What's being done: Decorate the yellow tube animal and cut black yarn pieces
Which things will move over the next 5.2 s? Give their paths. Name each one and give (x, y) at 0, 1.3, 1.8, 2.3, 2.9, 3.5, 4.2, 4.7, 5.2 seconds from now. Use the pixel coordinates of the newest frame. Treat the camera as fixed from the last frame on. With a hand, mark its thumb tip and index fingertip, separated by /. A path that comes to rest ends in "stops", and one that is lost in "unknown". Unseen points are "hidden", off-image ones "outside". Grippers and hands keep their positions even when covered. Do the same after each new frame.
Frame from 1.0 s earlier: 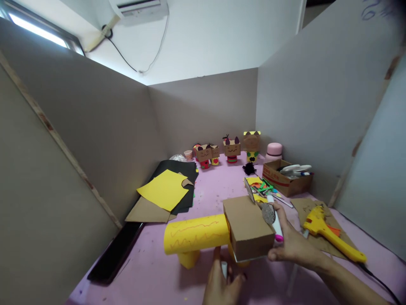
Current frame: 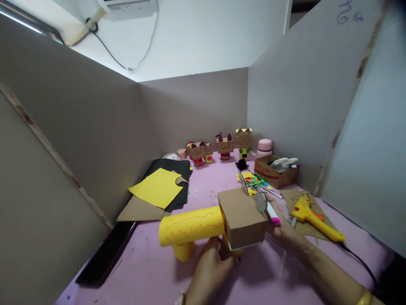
yellow tube animal with cardboard head: (221, 224) (220, 229) (218, 227) (214, 224) (210, 220) (217, 224) (223, 219) (219, 210) (214, 201)
white marker with pink end: (271, 211) hidden (269, 225) (280, 220) (295, 238) (279, 228) (273, 226) (275, 221) (277, 214)
small white and pink marker cap: hidden hidden hidden hidden (223, 260) (213, 256) hidden hidden (203, 283)
left hand: (236, 255)/(233, 238) (220, 258)/(220, 237) (221, 254)/(224, 236) unknown
right hand: (272, 227)/(263, 196) (268, 222)/(266, 205) (263, 223)/(265, 211) (277, 222)/(278, 211) (286, 228)/(276, 223) (266, 251)/(272, 210) (260, 223)/(271, 215) (257, 208)/(263, 204) (242, 218)/(272, 200)

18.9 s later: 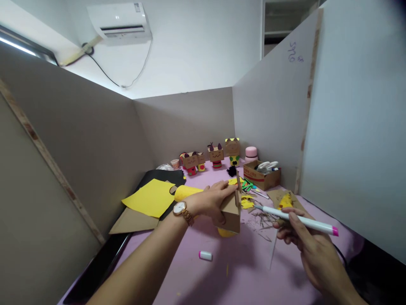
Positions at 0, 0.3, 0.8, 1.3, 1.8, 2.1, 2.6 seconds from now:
white marker with pink end: (298, 219) (299, 221) (297, 224) (297, 225) (305, 228) (268, 205) (253, 196)
left hand: (226, 225)/(240, 190) (225, 227)/(242, 191) (225, 220)/(238, 185) (225, 220)/(236, 183) (226, 224)/(239, 186) (226, 222)/(238, 184) (226, 224)/(234, 180)
right hand: (288, 214)/(284, 211) (290, 215)/(286, 213) (285, 218)/(282, 216) (286, 219)/(283, 216) (290, 220)/(290, 215) (248, 217)/(263, 202) (235, 212)/(249, 194)

